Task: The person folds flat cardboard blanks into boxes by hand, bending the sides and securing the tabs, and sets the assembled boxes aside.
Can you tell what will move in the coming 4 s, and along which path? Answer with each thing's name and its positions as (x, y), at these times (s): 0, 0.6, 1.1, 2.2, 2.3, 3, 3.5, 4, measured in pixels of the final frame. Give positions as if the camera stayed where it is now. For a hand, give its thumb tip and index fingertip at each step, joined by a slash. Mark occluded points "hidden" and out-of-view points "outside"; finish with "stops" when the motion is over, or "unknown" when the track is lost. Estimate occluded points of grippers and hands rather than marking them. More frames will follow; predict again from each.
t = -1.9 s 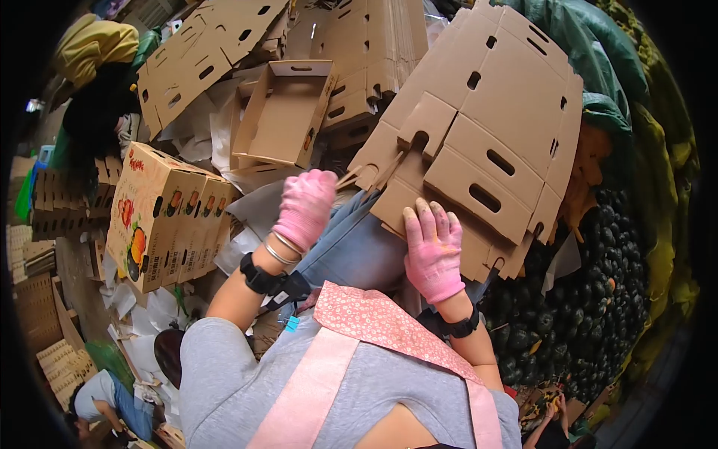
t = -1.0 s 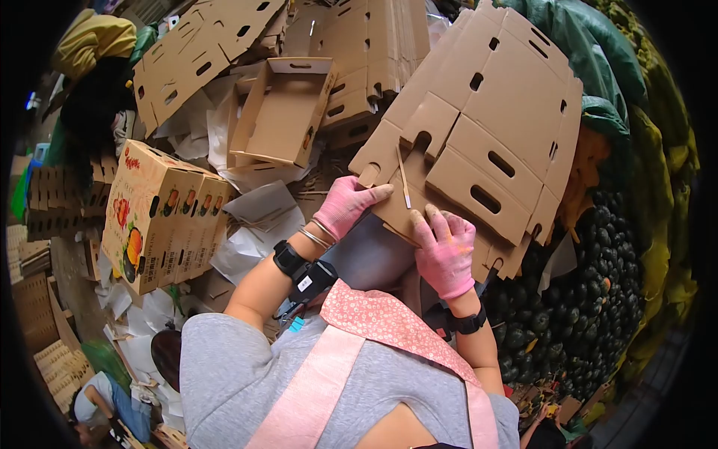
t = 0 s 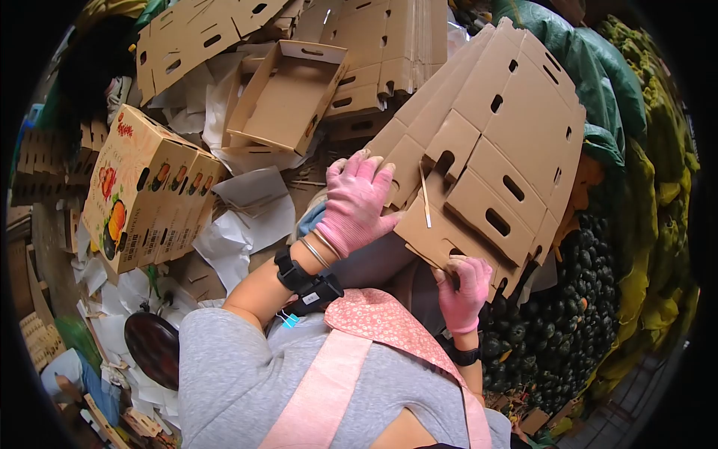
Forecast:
thin cardboard strip: (425, 194) (425, 194) (425, 194) (445, 189) (442, 186) (421, 160) hidden hidden
left hand: (396, 210)/(390, 164) (379, 207)/(383, 198) (394, 206)/(377, 187) (407, 210)/(386, 197) (404, 207)/(382, 191) (370, 106)/(364, 96) (428, 152)/(425, 126) (422, 125)/(434, 109)
right hand: (436, 269)/(450, 264) (431, 264)/(439, 256) (425, 271)/(436, 267) (423, 263)/(439, 244) (423, 262)/(437, 245) (515, 235)/(547, 237) (529, 227)/(535, 217) (559, 252)/(564, 242)

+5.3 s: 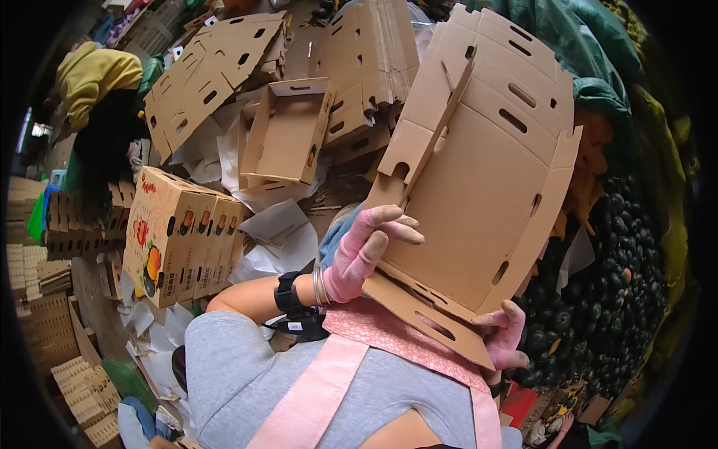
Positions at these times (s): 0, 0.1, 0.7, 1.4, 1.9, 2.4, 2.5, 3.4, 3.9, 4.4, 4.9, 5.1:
cardboard produce box: (471, 213) (471, 210) (488, 191) (461, 231) (463, 241) (448, 245) (445, 248) (471, 252) stops
cardboard produce box: (286, 132) (286, 132) (286, 132) (286, 132) (286, 132) (286, 132) (286, 132) (290, 134) (235, 101) (284, 156) (263, 116) (264, 112)
left hand: (380, 238)/(399, 208) (372, 219)/(397, 192) (419, 261)/(435, 234) (454, 122)/(459, 102) (466, 149)/(470, 132) (462, 144)/(480, 139) (461, 151)/(483, 138) (296, 194)/(287, 181) (282, 149)/(274, 143) (291, 199)/(287, 192) (284, 155)/(285, 160) (290, 155)/(291, 163)
right hand: (517, 360)/(501, 302) (489, 358)/(492, 308) (462, 295)/(496, 264) (566, 215)/(561, 184) (574, 229)/(559, 203) (541, 201)/(543, 192) (511, 244)/(510, 230) (496, 281)/(501, 279) (492, 282)/(497, 280) (491, 283)/(495, 280) stops

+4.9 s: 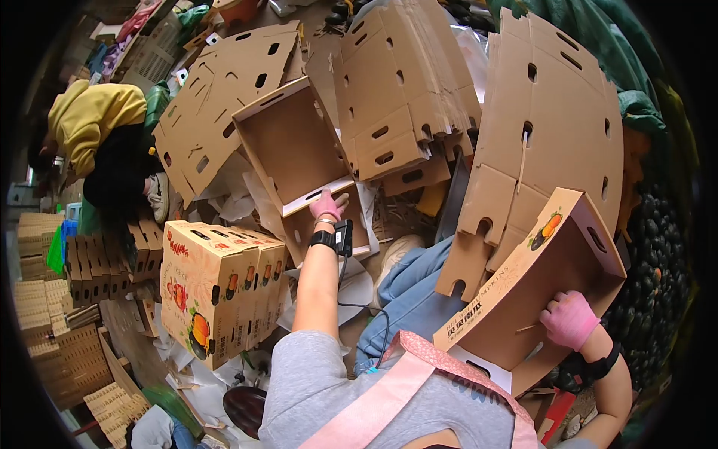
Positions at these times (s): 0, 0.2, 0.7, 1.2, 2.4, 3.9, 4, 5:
cardboard produce box: (533, 297) (535, 299) (539, 307) (539, 297) (580, 222) (311, 187) stops
cardboard produce box: (294, 146) (295, 141) (292, 139) (296, 140) (288, 123) stops
cardboard produce box: (552, 146) (552, 146) (552, 146) (552, 146) (552, 146) (555, 169) (560, 172) (570, 293)
left hand: (324, 187)/(325, 192) (331, 187)/(331, 194) (324, 195)/(336, 178) (348, 189)/(340, 177) (435, 338)/(434, 240) (505, 207)/(467, 166) (511, 208)/(469, 164) (446, 420)/(501, 366)
right hand: (550, 326)/(554, 322) (549, 329)/(553, 322) (542, 330)/(546, 327) (575, 320)/(578, 318) (598, 343)/(611, 316) (598, 245)/(604, 239) (605, 246)/(603, 244) (552, 426)/(551, 373)

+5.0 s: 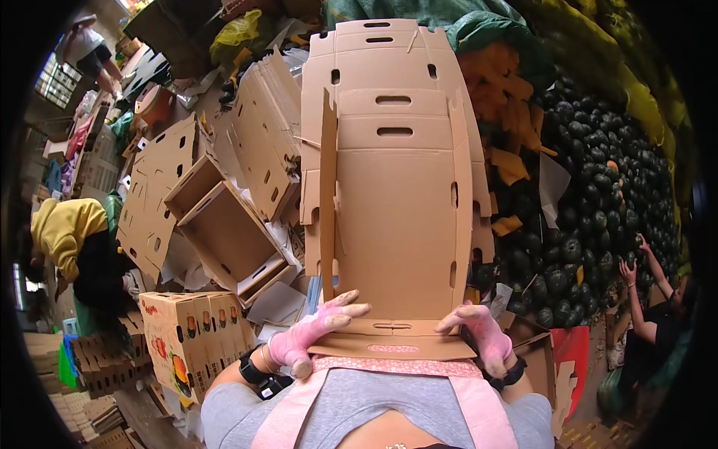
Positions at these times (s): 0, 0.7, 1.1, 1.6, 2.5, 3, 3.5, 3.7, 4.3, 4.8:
cardboard produce box: (395, 219) (395, 213) (401, 232) (397, 221) (404, 234) (401, 259) (401, 243) (233, 170) (215, 228) (207, 223)
cardboard produce box: (379, 62) (379, 62) (379, 62) (379, 62) (379, 62) (379, 62) (379, 62) (379, 62) (379, 62) (394, 134)
left hand: (301, 362)/(351, 308) (353, 319)/(356, 308) (337, 241)/(327, 230) (335, 168)/(347, 149) (358, 150)/(358, 123) (367, 193)/(381, 166) (342, 150)/(355, 140) (154, 140)/(152, 127) (164, 221)/(162, 203) (318, 191)/(305, 172)
right hand: (492, 366)/(454, 307) (420, 329)/(413, 314) (363, 247)/(362, 245) (379, 261)/(383, 254) (480, 188)/(473, 172) (483, 206)/(475, 181) (453, 155)/(449, 124) (544, 100)/(534, 77) (527, 146)/(519, 137) (474, 172)/(481, 171)

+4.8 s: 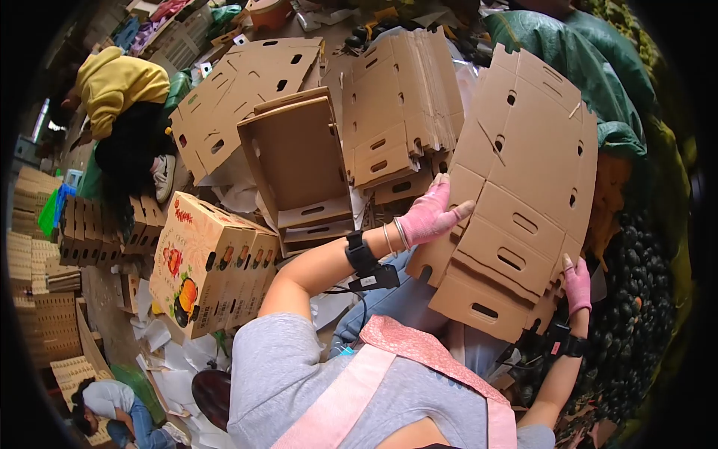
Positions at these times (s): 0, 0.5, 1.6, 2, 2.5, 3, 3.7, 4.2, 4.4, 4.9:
cardboard produce box: (525, 185) (551, 167) (533, 231) (515, 283) (493, 275) (498, 288) (493, 301) (512, 290) (508, 290) (326, 197)
left hand: (464, 204)/(447, 174) (482, 157)/(486, 139) (468, 301)/(483, 276) (420, 345)/(430, 342) (518, 189)/(521, 162) (521, 198)/(530, 181) (509, 244)/(529, 217) (535, 210)/(543, 198) (528, 237)/(531, 182) (283, 240)/(263, 212)
right hand: (566, 257)/(566, 258) (614, 278)/(623, 262) (498, 326)/(516, 309) (498, 296)/(492, 283) (538, 286)/(543, 282) (579, 278)/(582, 258) (560, 287)/(574, 257) (571, 252)/(579, 237) (579, 250)/(582, 238) (495, 183)/(495, 132)

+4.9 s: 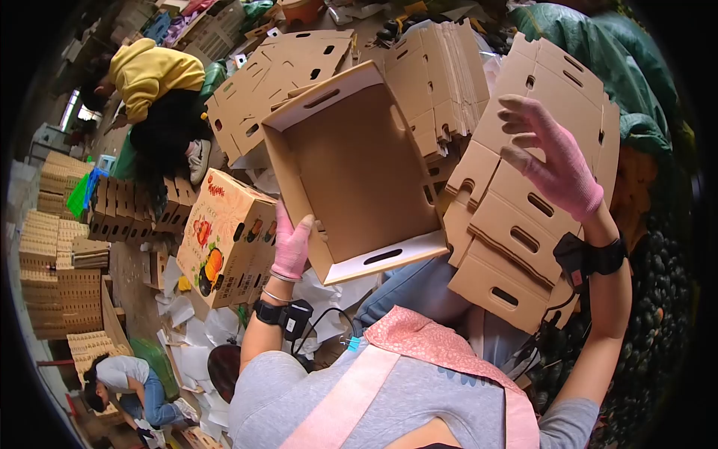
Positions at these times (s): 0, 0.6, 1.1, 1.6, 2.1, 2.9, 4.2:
cardboard produce box: (353, 174) (317, 132) (317, 137) stops
cardboard produce box: (538, 168) (538, 168) (538, 168) (552, 178) (607, 294) (636, 324) (550, 265)
left hand: (310, 212)/(293, 185) (280, 157)/(266, 147) (334, 171)/(313, 146) (498, 185)/(480, 165) (494, 208)/(505, 168) (431, 368)/(450, 342) (434, 325)/(435, 316)
right hand: (509, 150)/(507, 102) (606, 226)/(612, 197) (596, 277)/(611, 265) (598, 254)/(597, 248) (624, 330)/(635, 318) (581, 413)/(580, 397) (480, 357)/(484, 350)

